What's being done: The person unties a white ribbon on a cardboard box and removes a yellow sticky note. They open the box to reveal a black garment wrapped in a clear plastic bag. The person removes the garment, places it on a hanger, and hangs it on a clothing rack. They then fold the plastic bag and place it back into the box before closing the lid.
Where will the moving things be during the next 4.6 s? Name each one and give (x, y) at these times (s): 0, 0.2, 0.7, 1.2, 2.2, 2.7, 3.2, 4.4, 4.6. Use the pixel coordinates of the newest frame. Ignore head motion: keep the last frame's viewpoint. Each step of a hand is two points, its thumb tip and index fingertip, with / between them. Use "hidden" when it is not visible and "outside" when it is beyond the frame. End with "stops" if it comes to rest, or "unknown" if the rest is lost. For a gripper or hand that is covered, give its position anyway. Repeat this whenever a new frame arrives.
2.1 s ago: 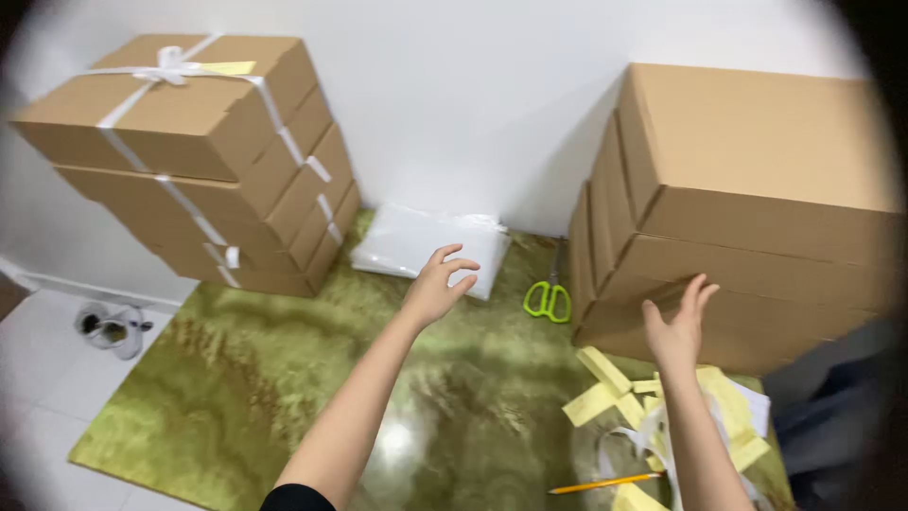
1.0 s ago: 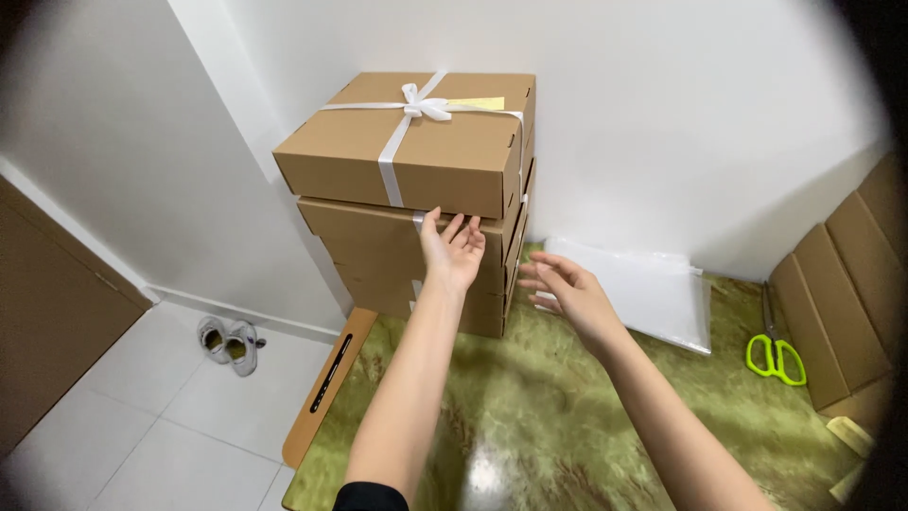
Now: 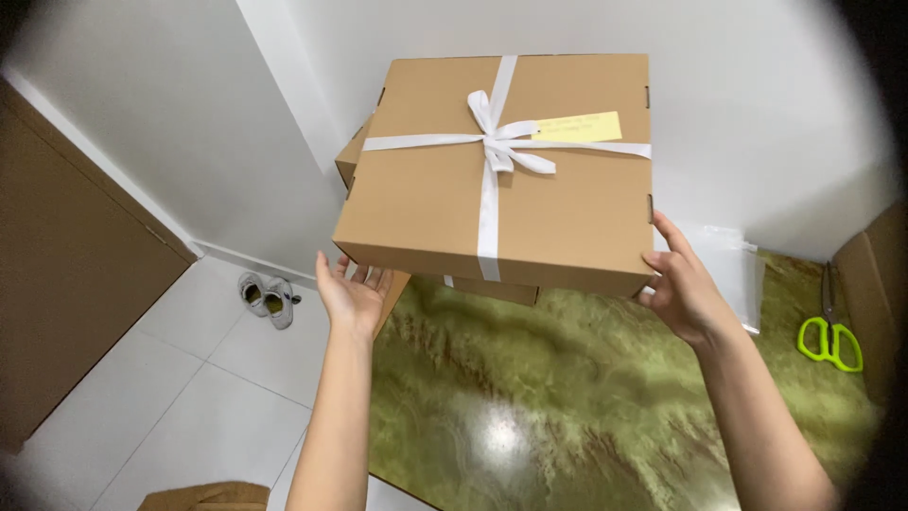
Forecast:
brown cardboard box: (499, 170) (551, 220) (621, 414) (612, 427) stops
yellow sticky note: (577, 128) (577, 128) (577, 128) (577, 128) (577, 128) (665, 435) (719, 461) outside outside
left hand: (320, 247)/(347, 255) (354, 272)/(392, 273) (506, 376)/(506, 375) (511, 390)/(479, 381) (548, 407)/(545, 381) (547, 408)/(546, 385) (622, 430)/(625, 414) outside outside
right hand: (646, 254)/(650, 212) (723, 342)/(721, 272) (763, 471)/(742, 455) (744, 454)/(741, 451) (649, 438)/(692, 422) (646, 453)/(674, 430) (717, 473)/(722, 462) outside outside

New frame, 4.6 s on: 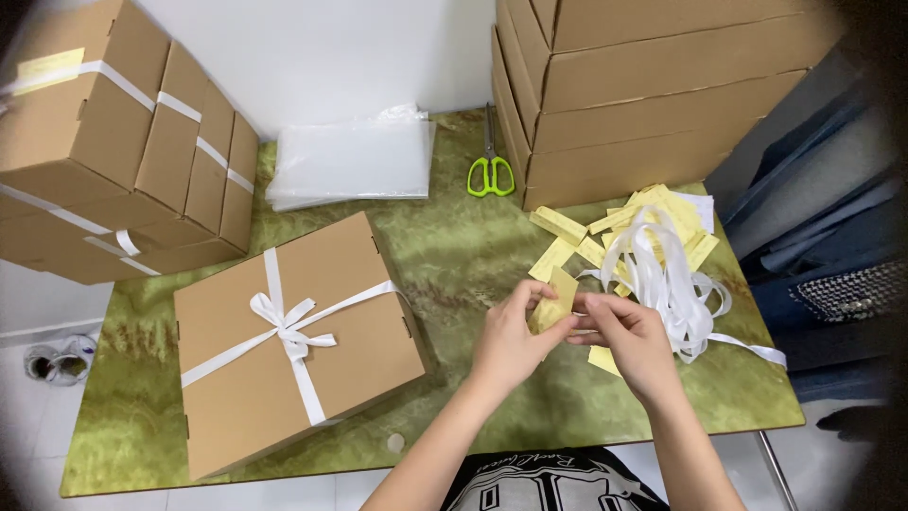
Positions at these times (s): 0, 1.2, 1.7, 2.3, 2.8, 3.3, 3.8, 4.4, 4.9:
yellow sticky note: (555, 299) (605, 248) (592, 253) (588, 274) (587, 290) (598, 287) (596, 279) (597, 288) (597, 295)
left hand: (573, 323)/(551, 299) (586, 290)/(580, 284) (577, 279)/(574, 286) (544, 270)/(544, 276) (562, 303)/(558, 251) (575, 304)/(571, 267) (565, 298)/(562, 280) (587, 318)/(589, 283) (587, 309)/(593, 303)
right hand: (589, 300)/(572, 300) (591, 297)/(595, 282) (587, 294)/(583, 284) (613, 288)/(606, 283) (609, 290)/(597, 282) (640, 274)/(620, 253) (607, 304)/(611, 270) (611, 311)/(617, 264) (599, 303)/(596, 284)

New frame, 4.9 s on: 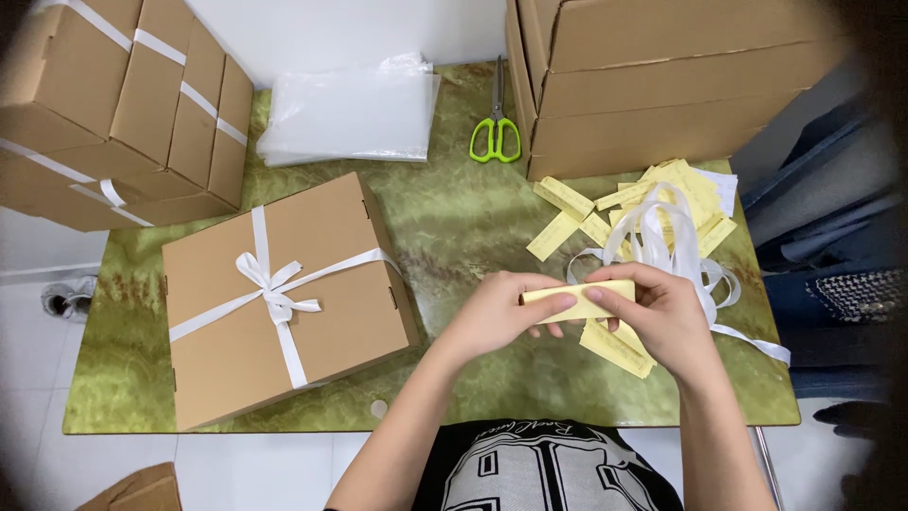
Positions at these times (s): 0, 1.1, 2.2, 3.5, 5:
yellow sticky note: (577, 299) (570, 324) (625, 349) (626, 323) (626, 323)
white ribbon: (271, 291) (271, 291) (271, 291) (271, 291) (252, 295)
left hand: (573, 304)/(582, 296) (560, 318)/(570, 325) (627, 321)/(617, 334) (317, 353)/(316, 341) (142, 341)/(152, 337)
right hand: (589, 296)/(589, 275) (569, 317)/(564, 312) (666, 356)/(669, 355) (352, 321)/(348, 306) (297, 191)/(299, 193)

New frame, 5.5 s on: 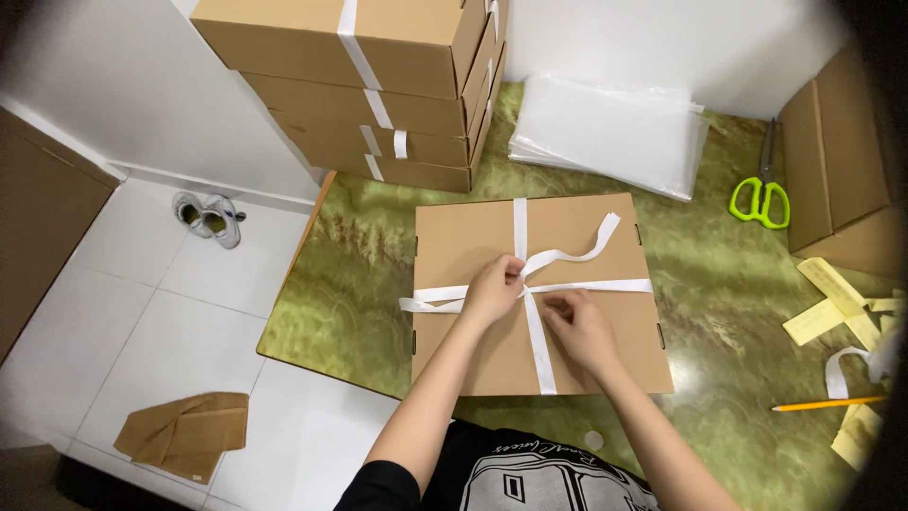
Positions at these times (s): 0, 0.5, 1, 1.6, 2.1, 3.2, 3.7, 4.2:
white ribbon: (528, 287) (527, 300) (530, 301) (524, 301) (532, 312) (537, 316) (544, 316) (545, 319)
left hand: (521, 285)/(523, 268) (525, 303)/(526, 296) (534, 306)/(527, 280) (468, 281)/(457, 297) (524, 312)/(526, 306) (529, 318)/(529, 311) (539, 333)/(539, 329) (557, 337)/(562, 340)
right hand: (543, 314)/(545, 299) (528, 310)/(534, 312) (537, 312)/(533, 303) (534, 304)/(530, 295) (536, 326)/(537, 316) (538, 325)/(537, 321) (560, 323)/(559, 321) (564, 318)/(558, 317)

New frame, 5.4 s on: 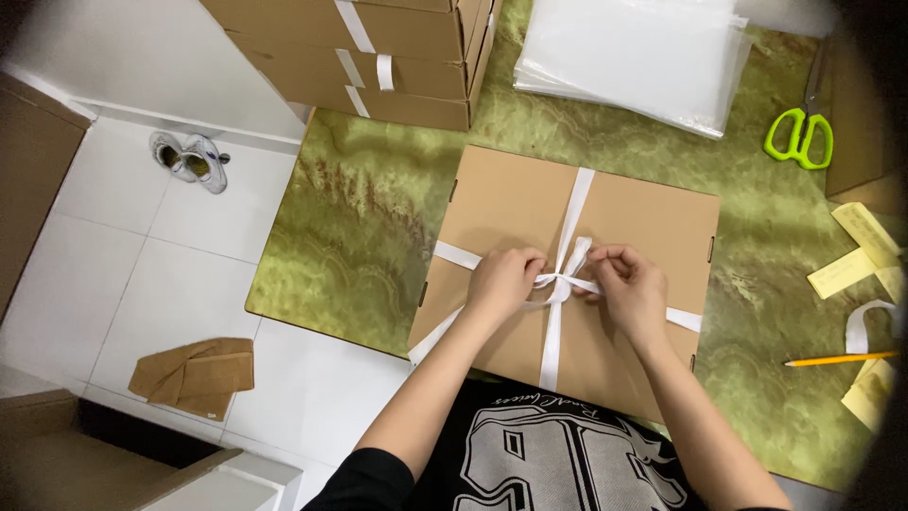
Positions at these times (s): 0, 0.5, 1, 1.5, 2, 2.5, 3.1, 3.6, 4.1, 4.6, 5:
white ribbon: (559, 277) (560, 276) (554, 262) (559, 263) (556, 260) (556, 259) (561, 259) (568, 261) (572, 266) (588, 267) (593, 271)
left hand: (540, 265)/(543, 266) (546, 284)/(552, 277) (553, 280)/(558, 261) (558, 270)/(560, 260) (525, 255)/(537, 248) (530, 218)/(515, 177) (556, 281)/(558, 283) (562, 292)/(560, 279) (507, 187)/(514, 189) (563, 268)/(563, 269) (596, 249)/(604, 255)
right hand: (596, 259)/(593, 256) (585, 261)/(579, 247) (651, 243)/(646, 241) (612, 312)/(600, 301) (596, 315)/(609, 325) (564, 295)/(563, 284) (578, 279)/(571, 280) (577, 291)/(573, 284) (576, 293)/(571, 291) (603, 270)/(592, 274) (647, 249)/(633, 243)

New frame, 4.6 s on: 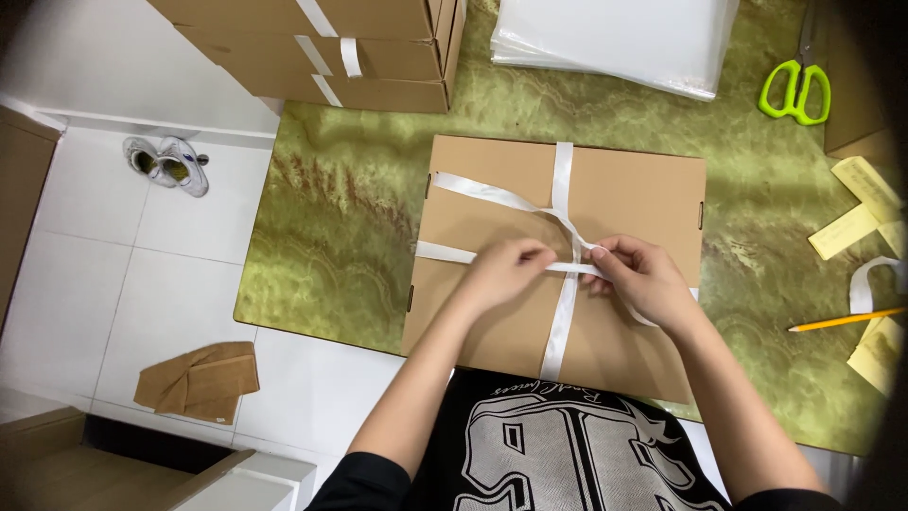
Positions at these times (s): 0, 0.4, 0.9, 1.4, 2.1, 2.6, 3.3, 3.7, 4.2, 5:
brown cardboard box: (559, 264) (559, 264) (559, 264) (559, 264) (559, 264) (559, 264) (558, 271) (555, 271) (593, 266) (592, 266)
white ribbon: (573, 265) (576, 272) (573, 279) (570, 292) (585, 320) (572, 290) (580, 304) stops
left hand: (553, 255)/(554, 255) (585, 232)/(594, 237) (472, 107)/(481, 78) (486, 254)/(469, 213) (502, 283)/(481, 248) (493, 272)/(469, 242) (483, 266)/(434, 230) (382, 254)/(415, 255) (469, 293)/(430, 269) (501, 247)/(453, 183)
right hand: (594, 253)/(583, 257) (638, 230)/(623, 223) (581, 280)/(571, 260) (582, 276)/(594, 279) (760, 280)/(762, 273) (690, 345)/(697, 336) (670, 348)/(672, 356) (665, 336)/(678, 344) (778, 320)/(747, 318) (592, 193)/(600, 156)

